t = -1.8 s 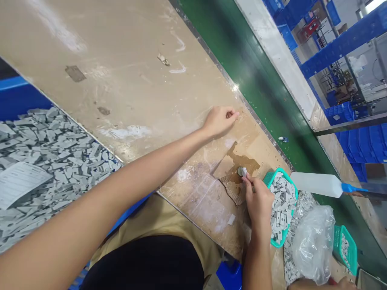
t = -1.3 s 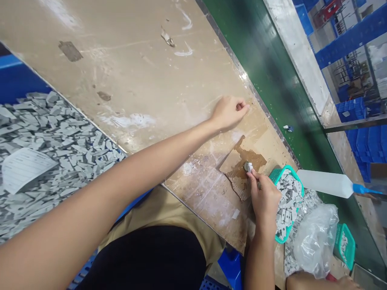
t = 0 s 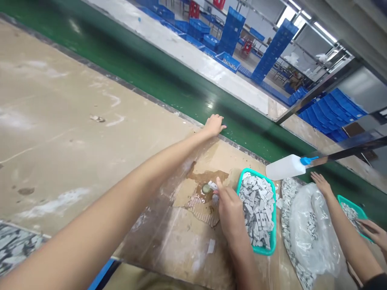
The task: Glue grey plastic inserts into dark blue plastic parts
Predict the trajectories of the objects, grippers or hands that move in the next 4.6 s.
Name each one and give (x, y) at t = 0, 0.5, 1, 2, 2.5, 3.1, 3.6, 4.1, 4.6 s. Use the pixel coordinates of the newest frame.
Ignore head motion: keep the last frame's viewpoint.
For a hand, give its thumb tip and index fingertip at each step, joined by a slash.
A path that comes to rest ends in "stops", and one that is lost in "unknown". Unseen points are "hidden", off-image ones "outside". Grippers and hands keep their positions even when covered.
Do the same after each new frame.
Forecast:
dark blue plastic part: hidden (216, 135) (209, 180) (213, 189) (205, 189) (196, 174) (200, 142) (196, 113) (193, 109)
grey plastic insert: (213, 185) (205, 185) (219, 185) (214, 188) (204, 185) (199, 167) (201, 140) (196, 109) (190, 106)
left hand: (224, 127)/(224, 122) (226, 132)/(226, 135) (214, 189)/(214, 183) (218, 196)/(221, 191) (216, 195)/(216, 193) (207, 180)/(208, 169) (219, 151)/(215, 143) (210, 119)/(206, 114) (222, 166)/(221, 160)
right hand: (293, 174)/(287, 169) (223, 194)/(212, 181) (234, 195)/(231, 185) (233, 197)/(221, 185) (227, 199)/(214, 186) (263, 194)/(265, 179) (243, 212)/(241, 199) (247, 212)/(242, 198) (247, 204)/(246, 201)

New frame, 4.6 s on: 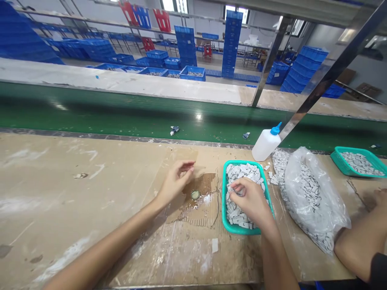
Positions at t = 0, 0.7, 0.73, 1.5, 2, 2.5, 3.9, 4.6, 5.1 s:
dark blue plastic part: (247, 135) (247, 135) (247, 135) (247, 135) (247, 135) (247, 135) (182, 154) (212, 183) (211, 187)
grey plastic insert: (232, 190) (191, 190) (190, 190) (182, 197) (177, 200) (179, 198) (187, 193) (183, 192) (179, 194)
left hand: (196, 169)/(196, 164) (197, 187)/(199, 188) (197, 188)/(199, 188) (166, 162)/(169, 160) (167, 164)/(170, 160) (166, 163)/(170, 161) (172, 155)/(172, 150) (193, 202)/(192, 189) (192, 204)/(191, 191)
right hand: (232, 194)/(230, 191) (195, 194)/(200, 189) (195, 194)/(199, 189) (195, 197)/(192, 194) (191, 200)/(188, 197) (193, 200)/(190, 195) (198, 196)/(192, 192) (203, 193)/(196, 189) (203, 192)/(191, 190)

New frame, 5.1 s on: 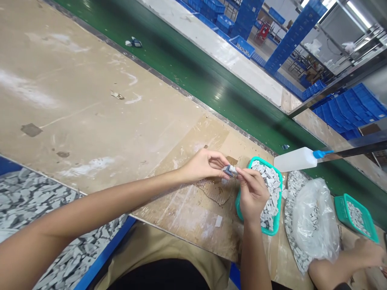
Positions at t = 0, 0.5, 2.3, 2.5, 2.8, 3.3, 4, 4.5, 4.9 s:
dark blue plastic part: (229, 171) (228, 170) (213, 163) (214, 162) (212, 151) (214, 100) (196, 89) stops
grey plastic insert: (232, 168) (231, 168) (215, 157) (217, 155) (214, 146) (216, 102) (200, 89) stops
dark blue plastic part: (285, 147) (285, 147) (285, 147) (285, 147) (285, 147) (285, 147) (288, 120) (252, 137) (197, 132)
grey plastic insert: hidden hidden hidden hidden hidden hidden (262, 179) (247, 172) (228, 165)
left hand: (229, 180)/(228, 169) (231, 180)/(227, 169) (221, 164)/(222, 158) (222, 164)/(227, 156) (223, 152)/(224, 145) (222, 105)/(219, 97) (245, 120)/(245, 115) (218, 139)/(221, 131) (212, 136)/(214, 132)

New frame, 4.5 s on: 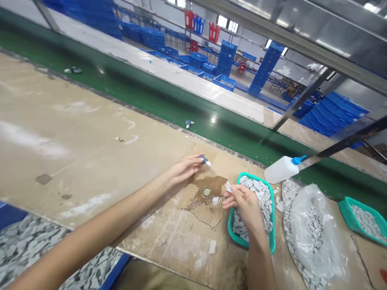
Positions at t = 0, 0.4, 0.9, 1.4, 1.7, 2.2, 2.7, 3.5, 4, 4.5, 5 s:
dark blue plastic part: (204, 159) (156, 161) (149, 168) (161, 170) (164, 170) (169, 170) (186, 172) (202, 185) (202, 184) (202, 183) (199, 179)
grey plastic insert: (229, 188) (213, 184) (213, 190) (204, 190) (204, 190) (204, 191) (212, 183) (207, 183) (206, 182) (206, 182) (206, 177)
left hand: (203, 162)/(206, 154) (197, 159)/(199, 156) (194, 158)/(196, 155) (194, 159)/(197, 154) (195, 160)/(198, 155) (196, 161)/(200, 157) (204, 175)/(205, 168) (207, 191)/(208, 183) (208, 192)/(208, 184) (209, 190)/(208, 182) (206, 183)/(210, 176)
right hand: (230, 186)/(226, 190) (213, 186)/(211, 187) (210, 192)/(215, 190) (204, 194)/(207, 192) (205, 195)/(206, 192) (205, 195)/(206, 192) (216, 188)/(215, 182) (216, 190)/(209, 181) (216, 191)/(207, 181) (217, 190)/(206, 181) (227, 187)/(227, 174)

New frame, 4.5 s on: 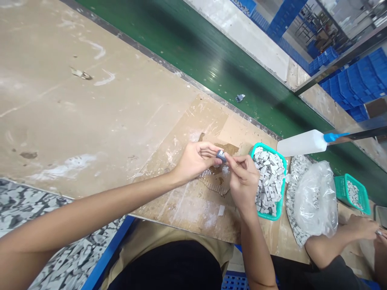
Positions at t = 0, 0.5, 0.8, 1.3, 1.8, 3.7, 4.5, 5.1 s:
dark blue plastic part: (221, 157) (221, 155) (211, 145) (207, 148) (197, 132) (223, 72) (146, 40) (146, 40)
grey plastic insert: (222, 153) (226, 147) (219, 137) (216, 141) (203, 123) (223, 68) (217, 53) (217, 53)
dark blue plastic part: (241, 97) (241, 97) (241, 97) (241, 97) (241, 97) (241, 97) (247, 120) (241, 141)
grey plastic insert: hidden hidden hidden hidden hidden hidden (270, 161) (241, 159)
left hand: (225, 163)/(222, 153) (222, 154)/(226, 146) (209, 144)/(215, 136) (207, 149)/(211, 140) (194, 135)/(200, 125) (226, 77)/(224, 68) (235, 125)/(233, 118) (230, 146)/(231, 137)
right hand: (234, 164)/(223, 153) (248, 163)/(251, 147) (279, 163)/(287, 151) (284, 164)/(289, 153) (241, 118)/(235, 106) (261, 162)/(264, 153) (279, 155)/(266, 160) (238, 164)/(235, 151)

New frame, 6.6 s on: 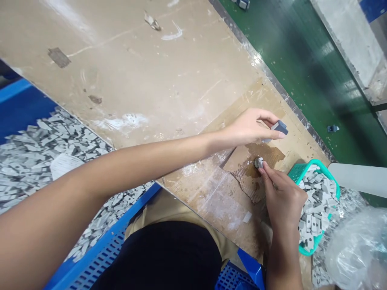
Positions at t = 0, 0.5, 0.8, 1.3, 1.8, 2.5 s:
dark blue plastic part: (279, 128) (278, 138) (282, 165) (286, 169) (280, 165) (270, 151)
grey plastic insert: (260, 163) (286, 164) (296, 170) (291, 168) (284, 162) (277, 144)
left hand: (287, 138)/(283, 131) (279, 148)/(281, 141) (277, 175)/(285, 168) (284, 181)/(290, 172) (282, 176)/(285, 171) (270, 150)/(278, 143)
right hand: (262, 170)/(262, 164) (289, 175)/(292, 164) (302, 183)/(308, 172) (300, 184)/(300, 171) (295, 181)/(283, 164) (351, 196)/(350, 179)

